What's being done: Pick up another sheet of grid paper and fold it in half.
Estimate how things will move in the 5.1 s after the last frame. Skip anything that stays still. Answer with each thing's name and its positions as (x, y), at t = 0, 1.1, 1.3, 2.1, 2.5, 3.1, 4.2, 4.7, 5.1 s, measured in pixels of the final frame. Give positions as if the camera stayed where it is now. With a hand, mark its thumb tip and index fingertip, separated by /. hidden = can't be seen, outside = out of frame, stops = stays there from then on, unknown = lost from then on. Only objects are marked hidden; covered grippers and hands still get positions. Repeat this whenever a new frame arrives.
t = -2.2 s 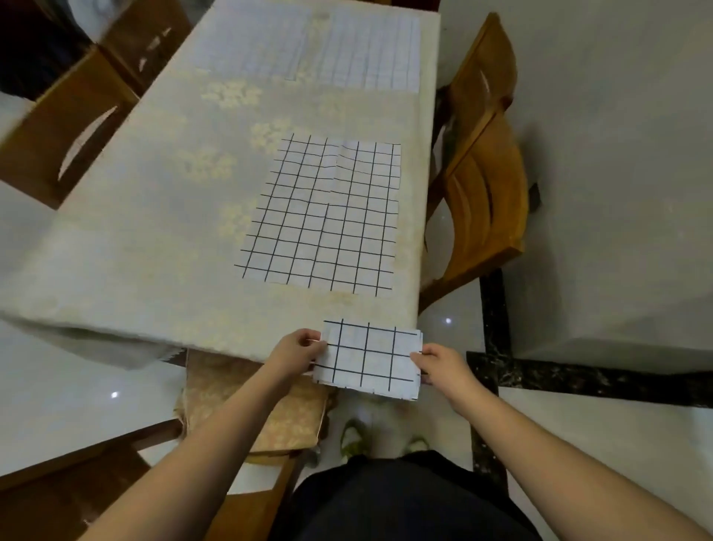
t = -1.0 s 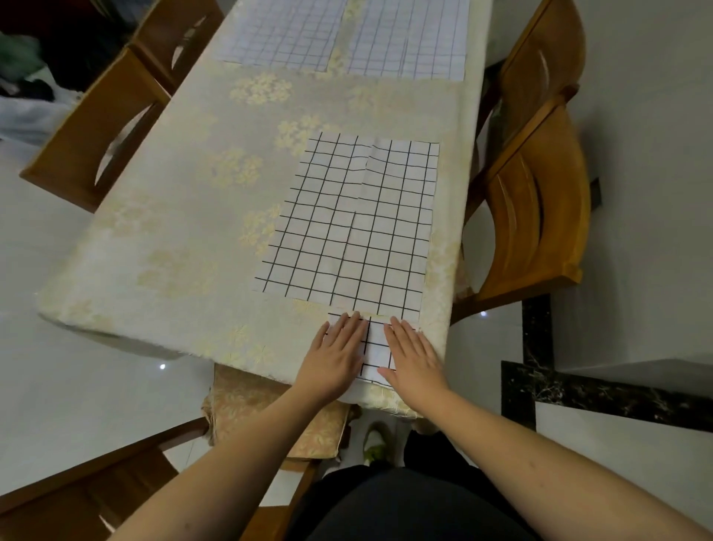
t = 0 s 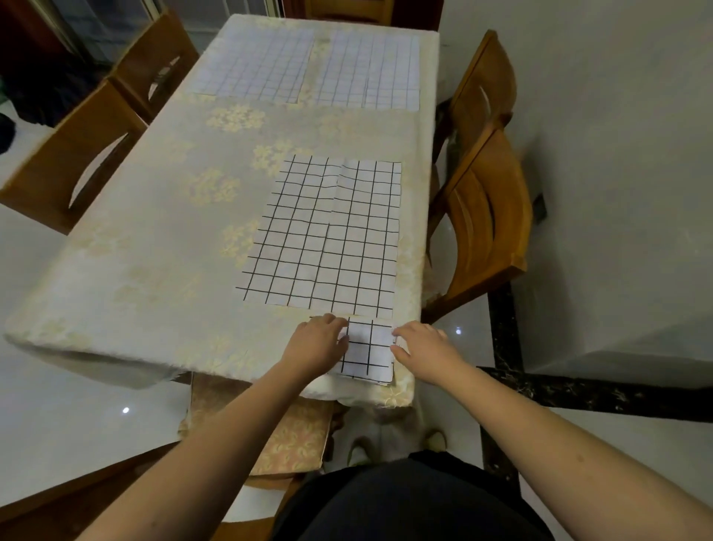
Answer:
left hand: (347, 333)/(346, 318) (465, 303)/(446, 288) (472, 289)/(450, 271) (411, 237)/(392, 230) (412, 233)/(388, 231) (391, 239)/(368, 241) (345, 243)/(314, 241) (325, 237)/(300, 238) (330, 242)/(303, 239)
right hand: (391, 342)/(392, 327) (505, 291)/(491, 272) (505, 274)/(489, 255) (438, 204)/(422, 193) (427, 200)/(405, 192) (401, 200)/(381, 198) (352, 210)/(327, 209) stops

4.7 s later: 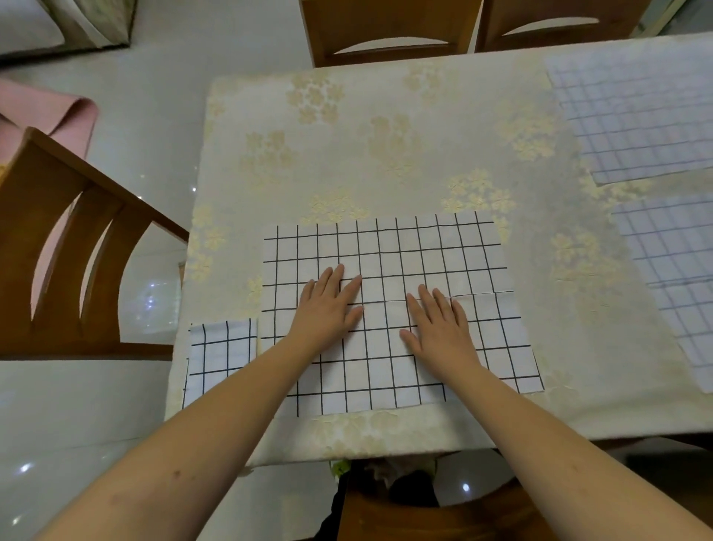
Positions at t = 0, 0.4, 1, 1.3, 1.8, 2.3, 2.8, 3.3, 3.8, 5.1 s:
white sheet with black grid: (390, 308) (390, 308) (390, 308) (391, 310) (391, 307) (392, 311) (400, 318) (398, 316) (408, 293) (406, 343)
left hand: (360, 303)/(355, 273) (359, 311)/(355, 277) (369, 247)/(367, 235) (376, 232)/(367, 215) (375, 219)/(367, 218) (365, 218)/(360, 223) (343, 238)/(338, 234) (313, 249)/(311, 237) (291, 210)/(296, 198) (298, 381)/(304, 367)
right hand: (405, 328)/(411, 293) (408, 330)/(412, 294) (378, 390)/(393, 362) (392, 417)/(396, 384) (414, 398)/(411, 386) (421, 390)/(422, 382) (470, 354)/(469, 350) (492, 343)/(491, 334) (533, 280)/(536, 265) (503, 423)/(487, 401)

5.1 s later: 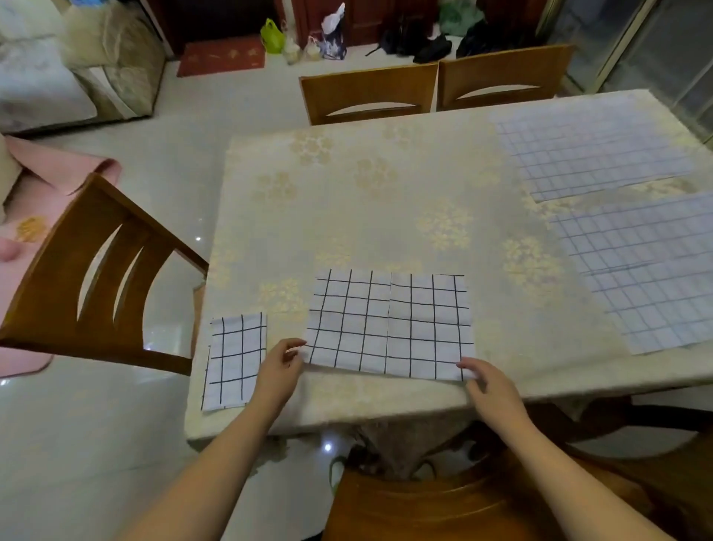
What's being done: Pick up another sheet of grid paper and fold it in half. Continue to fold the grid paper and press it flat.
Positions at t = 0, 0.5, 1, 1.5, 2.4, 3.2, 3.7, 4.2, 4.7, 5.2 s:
white sheet with black grid: (389, 323) (392, 333) (391, 337) (383, 343) (360, 336) (354, 280) (374, 291) (380, 343) (384, 343) (384, 347)
left hand: (302, 354)/(306, 343) (305, 349)/(308, 340) (366, 376)/(371, 363) (346, 382)/(359, 368) (319, 351)/(326, 328) (310, 274)/(311, 256) (317, 320)/(323, 314) (333, 391)/(336, 372) (335, 339)/(326, 332) (331, 339)/(331, 345)
right hand: (469, 381)/(455, 365) (452, 384)/(444, 379) (420, 370)/(419, 371) (409, 314)/(407, 303) (403, 288)/(400, 284) (404, 266)/(401, 250) (433, 306)/(432, 306) (417, 390)/(417, 372) (438, 358)/(449, 347) (427, 382)/(438, 370)

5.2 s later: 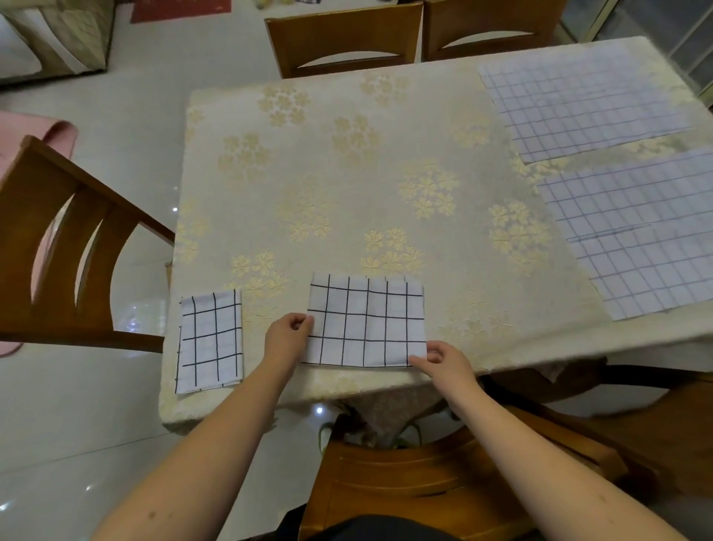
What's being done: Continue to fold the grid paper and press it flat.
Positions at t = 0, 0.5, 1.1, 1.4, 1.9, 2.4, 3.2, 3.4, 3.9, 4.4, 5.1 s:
white sheet with black grid: (365, 321) (364, 322) (358, 320) (358, 314) (362, 325) (367, 344) (361, 312) (369, 317) stops
left hand: (309, 315)/(310, 321) (314, 323)/(311, 317) (305, 324)/(313, 318) (299, 323)/(307, 319) (310, 320)/(311, 320) (314, 327)/(309, 333) (304, 316)/(300, 322) (310, 316)/(304, 312) (349, 355)/(347, 323) (329, 338)/(327, 308) (359, 276)/(355, 269)
right hand: (409, 355)/(420, 343) (411, 346)/(419, 331) (403, 340)/(417, 313) (402, 363)/(400, 354) (404, 348)/(407, 337) (407, 380)/(424, 395) (413, 329)/(420, 323) (418, 338)/(428, 323) (392, 347)/(397, 315) (390, 380)/(397, 344) (383, 371)/(377, 372)

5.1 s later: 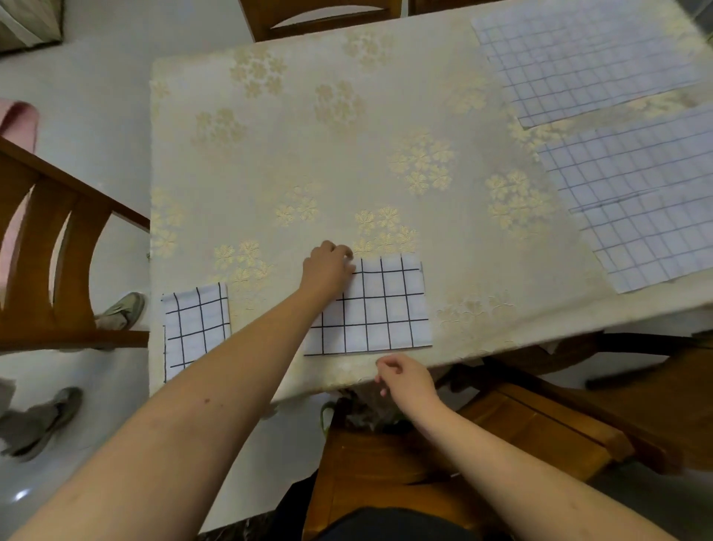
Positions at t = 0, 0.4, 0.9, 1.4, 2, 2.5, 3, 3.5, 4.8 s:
white sheet with black grid: (369, 306) (369, 310) (369, 310) (373, 316) (384, 299) (379, 294) (380, 312) (367, 323) (374, 331)
left hand: (352, 261)/(348, 253) (355, 262)/(349, 264) (350, 269)/(342, 265) (350, 281)/(343, 283) (347, 284)/(357, 263) (327, 296)/(339, 288) (336, 302)/(324, 292) (337, 311)/(328, 314) (329, 328)/(327, 321)
right hand: (382, 361)/(375, 361) (373, 362)/(374, 354) (381, 345)/(395, 339) (401, 343)/(406, 335) (413, 317)/(418, 295) (417, 327)/(410, 318) (419, 324)/(430, 319) (402, 327)/(412, 324) (420, 325)/(421, 323)

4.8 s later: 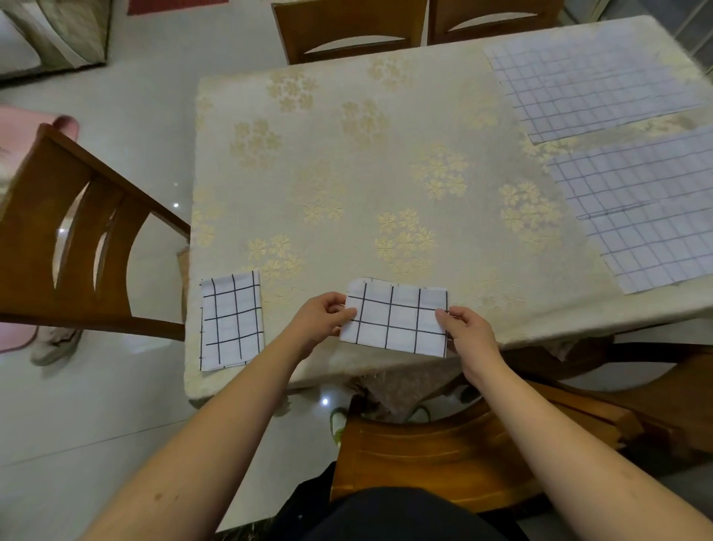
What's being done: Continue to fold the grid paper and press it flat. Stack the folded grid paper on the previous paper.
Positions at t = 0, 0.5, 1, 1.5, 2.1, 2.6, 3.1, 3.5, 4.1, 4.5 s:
white sheet with black grid: (396, 317) (375, 335) (366, 360) (309, 387) (208, 404) (216, 363) (228, 330) (224, 322) (225, 319) (229, 316)
left hand: (355, 311)/(354, 305) (331, 317)/(332, 320) (319, 342)/(318, 344) (258, 369)/(258, 368) (159, 372)/(167, 367) (176, 332)/(178, 333) (205, 292)/(204, 294) (220, 279)/(218, 278) (227, 276)/(224, 275) (231, 276)/(233, 272)
right hand: (438, 311)/(440, 310) (420, 339)/(414, 337) (413, 362)/(411, 362) (359, 392)/(360, 390) (257, 416)/(254, 416) (261, 374)/(264, 373) (262, 359)/(266, 361) (237, 363)/(242, 366) (240, 354)/(235, 362) (241, 355)/(235, 363)

